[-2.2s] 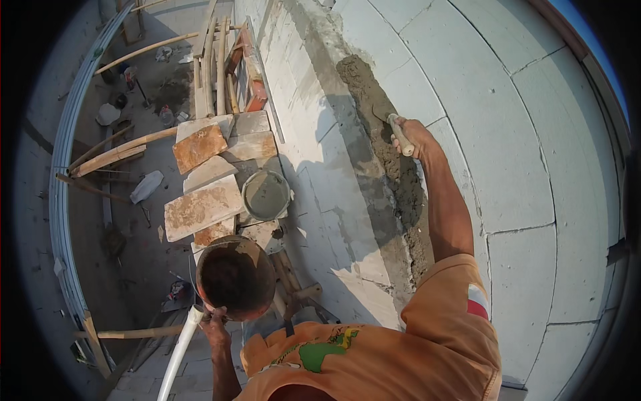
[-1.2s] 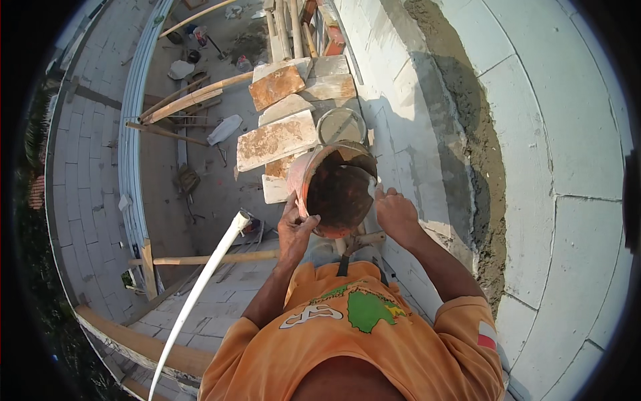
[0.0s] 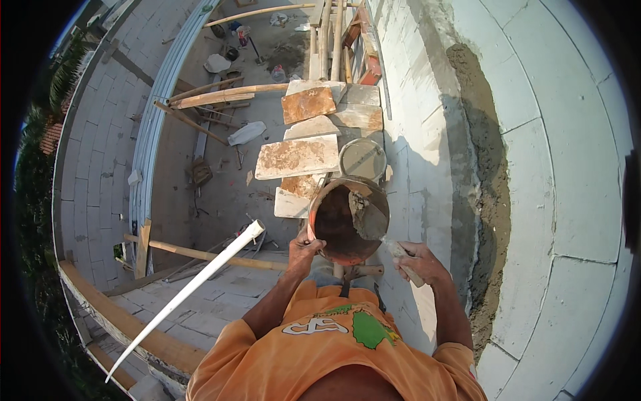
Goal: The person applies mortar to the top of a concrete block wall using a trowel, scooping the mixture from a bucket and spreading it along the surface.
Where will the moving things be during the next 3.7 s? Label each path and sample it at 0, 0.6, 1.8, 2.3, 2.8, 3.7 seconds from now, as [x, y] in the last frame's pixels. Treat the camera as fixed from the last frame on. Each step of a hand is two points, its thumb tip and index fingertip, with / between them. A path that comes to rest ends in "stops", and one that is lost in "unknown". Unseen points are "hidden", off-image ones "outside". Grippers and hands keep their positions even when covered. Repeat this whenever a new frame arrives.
steel trowel with wooden handle: [386, 241] [524, 126] [356, 215] [373, 226] [379, 205] [392, 234]
orange plastic bucket: [348, 220] [320, 218] [362, 212] [369, 207] [360, 212] [357, 196]
left hand: [323, 243]/[323, 228] [297, 242]/[298, 234] [325, 237]/[330, 226] [332, 234]/[335, 227] [342, 243]/[340, 244] [322, 219]/[322, 216]
right hand: [398, 262]/[392, 254] [508, 151]/[512, 138] [375, 240]/[375, 219] [394, 247]/[390, 228] [386, 234]/[384, 216] [395, 264]/[387, 244]

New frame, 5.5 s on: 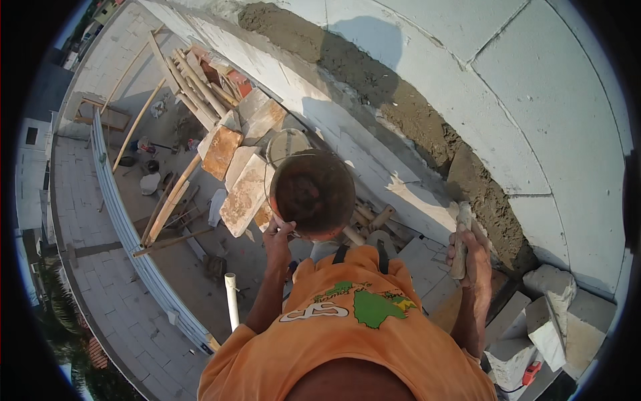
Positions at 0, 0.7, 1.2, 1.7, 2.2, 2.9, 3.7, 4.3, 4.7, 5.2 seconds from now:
steel trowel with wooden handle: [463, 216] [345, 183] [337, 187] [335, 208] [354, 183] [361, 212] [515, 292] [506, 279] [511, 280] [514, 281]
orange plastic bucket: [311, 195] [322, 199] [323, 190] [320, 187] [329, 186] [342, 177] [334, 173] [337, 178] [337, 179] [333, 186]
left hand: [291, 225]/[290, 220] [306, 236]/[298, 218] [301, 238]/[295, 221] [298, 236]/[293, 223] [308, 240]/[307, 232] [305, 222]/[305, 218] [302, 193]/[302, 191] [306, 197]/[305, 193] [305, 196]/[305, 193] [302, 201]/[303, 197]
right hand: [458, 228]/[453, 224] [360, 211]/[356, 188] [360, 216]/[355, 192] [371, 228]/[354, 207] [378, 213]/[372, 191] [379, 234]/[363, 224] [488, 301]/[508, 301] [495, 292]/[487, 292] [501, 290]/[493, 292] [504, 290]/[497, 289]

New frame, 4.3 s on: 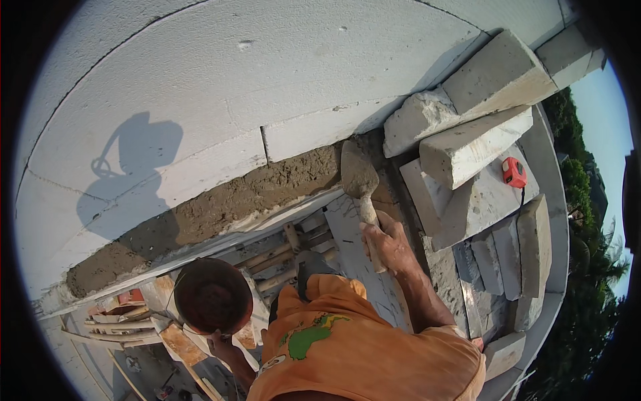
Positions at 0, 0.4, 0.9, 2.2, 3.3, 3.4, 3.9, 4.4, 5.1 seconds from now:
steel trowel with wooden handle: [365, 198] [372, 189] [375, 187] [392, 174] [389, 171] [394, 174] [380, 165] [381, 165] [373, 153]
orange plastic bucket: [212, 297] [213, 298] [218, 302] [226, 302] [224, 297] [224, 294] stops
right hand: [368, 223]/[368, 226] [374, 210]/[373, 217] [375, 207]/[374, 211] [379, 210]/[399, 192] [370, 202]/[393, 186] [369, 198]/[394, 184] [364, 188]/[384, 176] [361, 186]/[382, 175] [357, 178]/[376, 170]

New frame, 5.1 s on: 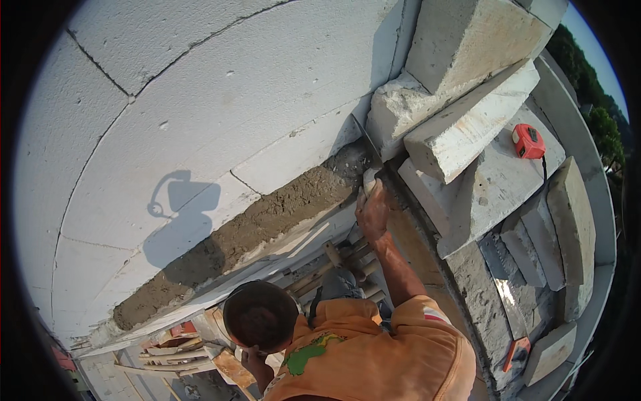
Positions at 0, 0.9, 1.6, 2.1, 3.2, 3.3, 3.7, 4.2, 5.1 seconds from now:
steel trowel with wooden handle: [372, 163] [389, 187] [400, 180] [362, 218] [270, 264] [264, 264] [247, 279] [232, 288] [261, 304]
orange plastic bucket: [260, 317] [260, 317] [263, 316] [268, 311] [265, 323] [265, 324] [265, 333] [271, 334] [313, 363]
left hand: [255, 349]/[253, 343] [256, 348]/[253, 343] [258, 347]/[256, 344] [262, 341]/[261, 338] [268, 352]/[266, 348] [268, 354]/[266, 350] [271, 359]/[267, 354] [281, 359]/[280, 356] [328, 368]/[332, 366]
right hand: [361, 193]/[379, 180] [374, 208]/[390, 194] [379, 208]/[394, 195] [362, 242]/[365, 246] [280, 274]/[281, 279] [271, 275]/[273, 282] [255, 286]/[259, 292] [238, 294]/[241, 300] [277, 309]/[276, 305]

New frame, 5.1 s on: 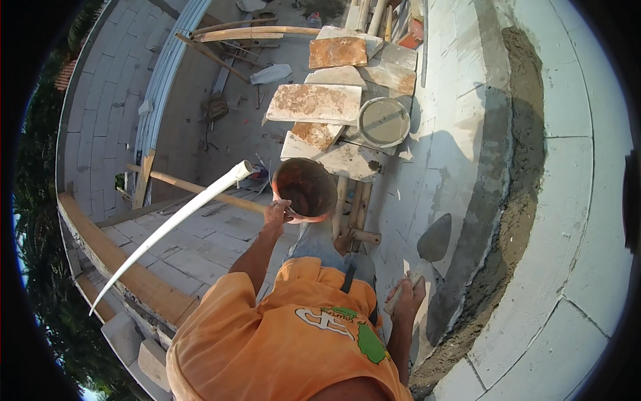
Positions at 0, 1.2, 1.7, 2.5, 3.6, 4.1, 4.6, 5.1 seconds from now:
steel trowel with wooden handle: [421, 263] [393, 251] [388, 232] [385, 248] [365, 198] [365, 189] [293, 191] [278, 183]
orange plastic bucket: [304, 189] [248, 184] [230, 163] hidden hidden hidden hidden hidden
left hand: [289, 202]/[287, 205] [246, 197]/[246, 197] [221, 173]/[225, 173] [268, 191]/[261, 189] [354, 209]/[363, 218] [360, 200]/[364, 207] [306, 203]/[305, 205] [288, 189]/[291, 190]
right hand: [405, 279]/[406, 273] [381, 269]/[388, 269] [377, 252]/[385, 252] [373, 264]/[382, 265] [341, 226]/[371, 212] [373, 249]/[395, 241] [378, 207]/[388, 202] [358, 181]/[364, 179]

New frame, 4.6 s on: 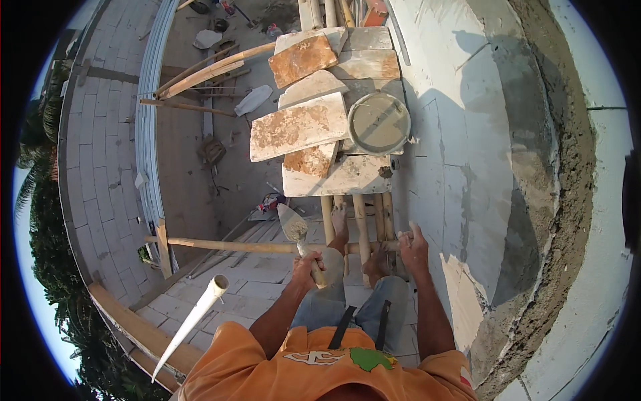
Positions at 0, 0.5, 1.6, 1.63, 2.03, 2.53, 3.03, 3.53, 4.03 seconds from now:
steel trowel with wooden handle: [301, 244] [284, 233] [318, 226] stops
grey mortar-filled bucket with wire handle: [380, 122] [380, 122] [380, 122] [380, 122] [375, 125] [376, 128] [376, 126] [381, 142] [386, 165]
left hand: [318, 252]/[318, 255] [297, 237]/[301, 235] [329, 233]/[331, 231] [332, 236]/[333, 234] [336, 239]/[337, 234] [336, 240]/[337, 233] [334, 238]/[333, 229] [336, 240]/[333, 229] [337, 242]/[335, 230]
right hand: [401, 235]/[410, 224] [371, 203]/[378, 196] [386, 118]/[394, 104] [384, 115]/[392, 101] [373, 114]/[385, 120] [382, 117]/[391, 125] [385, 116]/[392, 127] [393, 139]/[398, 150] [399, 168]/[404, 181]

